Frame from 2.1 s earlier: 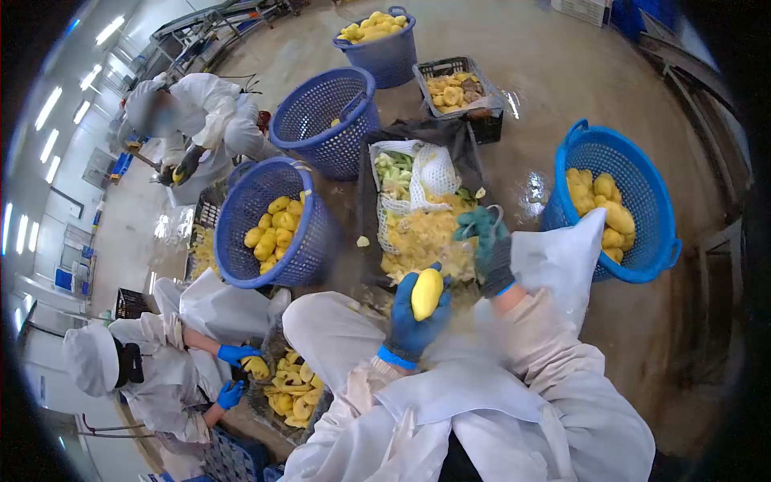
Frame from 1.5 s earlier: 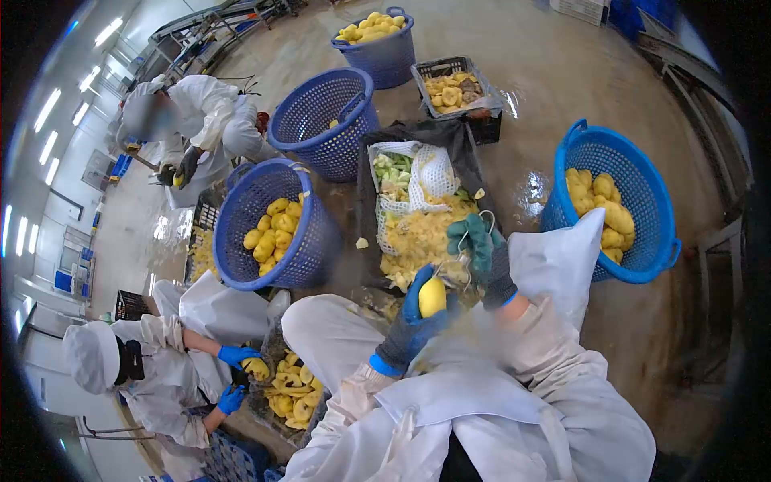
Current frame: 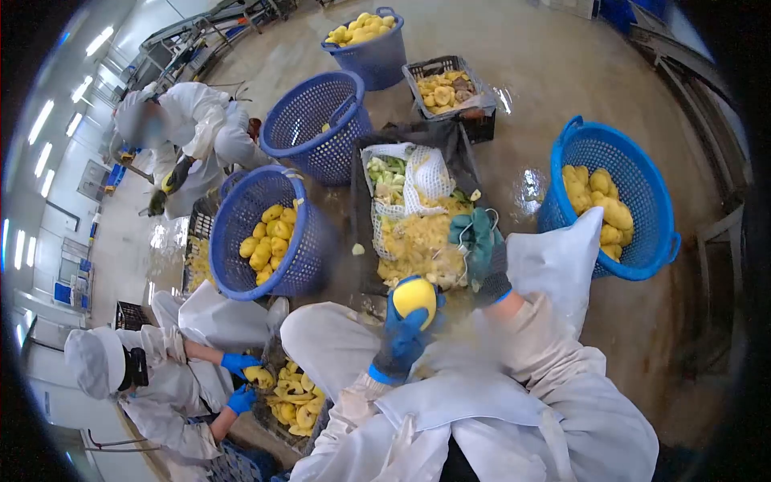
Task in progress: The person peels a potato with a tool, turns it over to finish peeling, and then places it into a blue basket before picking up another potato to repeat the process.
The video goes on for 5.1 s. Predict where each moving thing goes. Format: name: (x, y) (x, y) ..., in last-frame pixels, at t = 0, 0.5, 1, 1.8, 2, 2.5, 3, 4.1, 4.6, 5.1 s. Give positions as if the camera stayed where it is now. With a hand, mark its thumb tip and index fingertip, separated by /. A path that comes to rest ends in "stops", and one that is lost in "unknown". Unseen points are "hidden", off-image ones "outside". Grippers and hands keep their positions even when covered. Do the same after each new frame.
peeled yellow potato: (414, 300) (419, 297) (321, 157) hidden hidden hidden hidden hidden hidden hidden
yellow potato with dark spots: hidden hidden hidden hidden hidden (254, 204) (378, 261) (379, 243) (387, 262) (397, 279)
metal wire peeler: (471, 246) (455, 233) (455, 215) (436, 241) (441, 243) (435, 241) (445, 244) (474, 116) hidden hidden
dark-bladed knife with wooden handle: (461, 114) (461, 114) (461, 114) (461, 114) (461, 114) (461, 114) (461, 114) (465, 123) (410, 274) hidden
left hand: (423, 310)/(417, 281) (398, 291)/(440, 289) (311, 165)/(324, 157) (310, 251)/(306, 239) (315, 259)/(311, 241) (239, 201)/(254, 185) (352, 249)/(376, 235) (359, 239)/(371, 230) (396, 259)/(379, 248) (374, 263)/(396, 257)
right hand: (474, 217)/(455, 227) (460, 208)/(444, 215) (461, 196)/(452, 206) (436, 207)/(433, 219) (442, 213)/(437, 224) (434, 204)/(423, 212) (445, 210)/(426, 215) (475, 128)/(481, 130) (432, 298)/(417, 265) (451, 277)/(449, 255)

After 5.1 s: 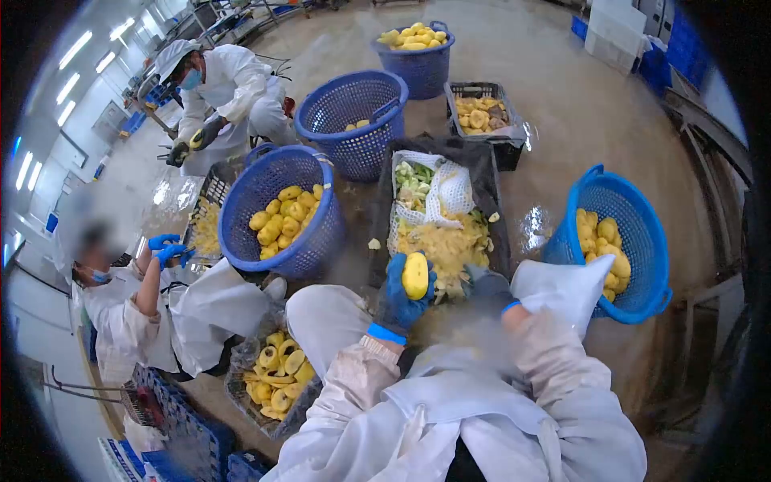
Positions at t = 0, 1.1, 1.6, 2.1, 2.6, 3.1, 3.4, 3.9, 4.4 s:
yellow potato with dark spots: (416, 276) (405, 265) (402, 267) (400, 261) (400, 263) (420, 260) (401, 255) (407, 242) (403, 234)
dark-bladed knife with wooden handle: hidden hidden (458, 247) (412, 271) (416, 264) (438, 275) (467, 210) (495, 133) (500, 136)
left hand: (398, 257)/(419, 255) (383, 248)/(405, 245) (383, 249)/(406, 248) (382, 244)/(406, 240) (381, 247)/(403, 242) (416, 251)/(421, 239) (388, 241)/(398, 243) (396, 232)/(405, 228) (391, 228)/(402, 225)
right hand: (462, 286)/(463, 266) (444, 289)/(441, 258) (466, 270)/(466, 250) (437, 295)/(422, 265) (426, 292)/(424, 270) (447, 294)/(450, 276) (482, 225)/(485, 209) (504, 147)/(506, 145) (496, 129)/(498, 127)

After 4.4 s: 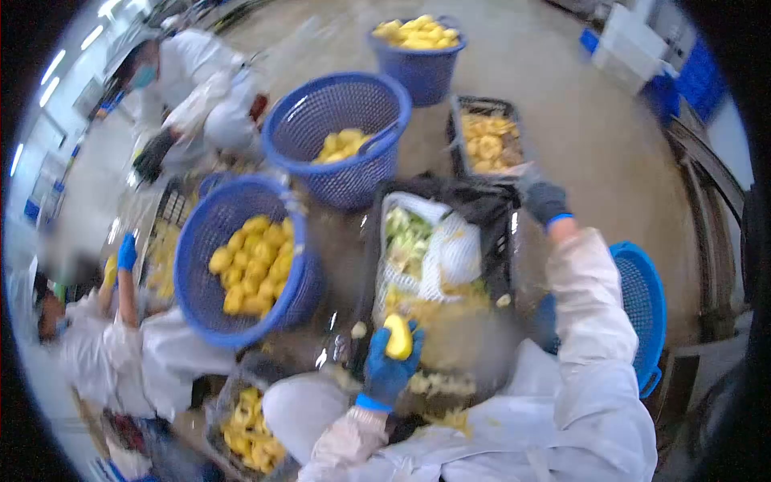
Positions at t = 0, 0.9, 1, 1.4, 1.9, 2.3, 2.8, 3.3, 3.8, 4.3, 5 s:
yellow potato with dark spots: (398, 337) (442, 418) (441, 428) (451, 447) (446, 459) (439, 452) (447, 453) (442, 444) (446, 440) (453, 450) (449, 449)
metal wire peeler: hidden (488, 392) (501, 365) (497, 401) (493, 418) (503, 396) (472, 431) (507, 381) (471, 417) (469, 425) (504, 399)
left hand: (383, 331)/(397, 322) (448, 429)/(443, 403) (453, 436)/(449, 414) (450, 447)/(443, 410) (446, 461)/(426, 420) (426, 455)/(430, 412) (439, 452)/(450, 421) (448, 450)/(452, 420) (456, 442)/(445, 421) (455, 453)/(456, 424) (462, 450)/(458, 437)
right hand: (525, 188)/(526, 183) (484, 385)/(471, 381) (502, 355)/(490, 351) (505, 392)/(496, 384) (495, 416)/(486, 396) (504, 390)/(488, 376) (495, 412)/(478, 402) (508, 371)/(492, 368) (488, 413)/(478, 393) (498, 408)/(483, 398) (514, 383)/(497, 377)

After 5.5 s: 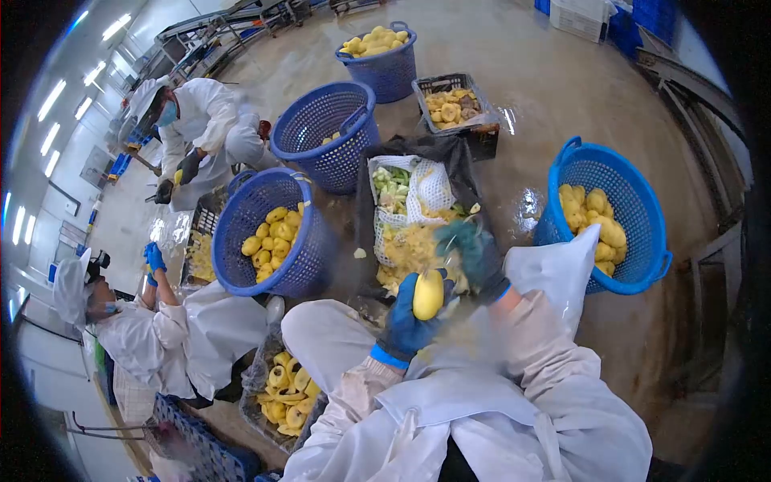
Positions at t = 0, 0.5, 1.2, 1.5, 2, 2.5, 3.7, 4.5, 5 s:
metal wire peeler: (448, 258) (440, 269) (446, 264) (456, 255) (444, 266) (464, 247) (467, 250) (470, 249) (454, 260)
left hand: (433, 297)/(432, 276) (441, 299)/(425, 269) (431, 299)/(426, 275) (422, 293)/(429, 276) (442, 308)/(422, 276) (409, 281)/(419, 269) (410, 283)/(419, 261) (405, 281)/(420, 270) (408, 279)/(426, 267)
right hand: (455, 236)/(442, 240) (456, 241)/(445, 243) (456, 239)/(444, 240) (466, 229)/(449, 235) (468, 222)/(455, 229) (479, 218)/(460, 227) (481, 220)/(466, 226) (478, 223)/(464, 229) (474, 230)/(453, 235)

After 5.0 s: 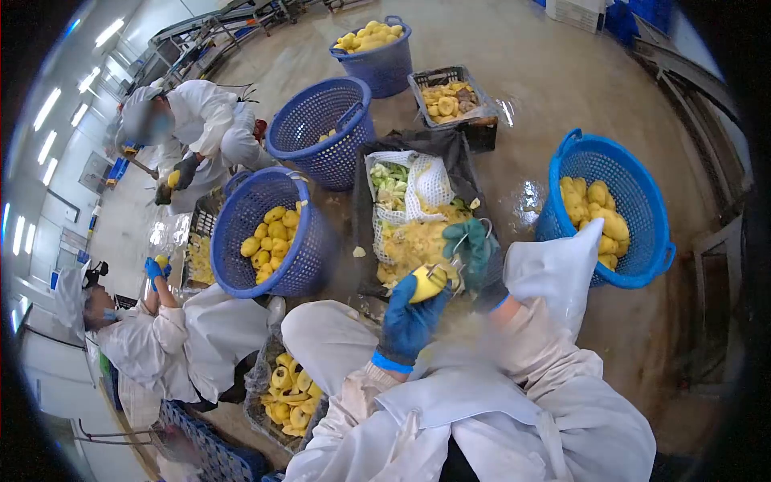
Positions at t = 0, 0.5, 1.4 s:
metal wire peeler: (453, 259) (475, 244) (449, 266)
left hand: (407, 280)/(424, 267) (426, 294)/(422, 274) (398, 286)/(432, 280)
right hand: (473, 228)/(452, 234) (491, 214)/(473, 220) (473, 220)/(455, 226)

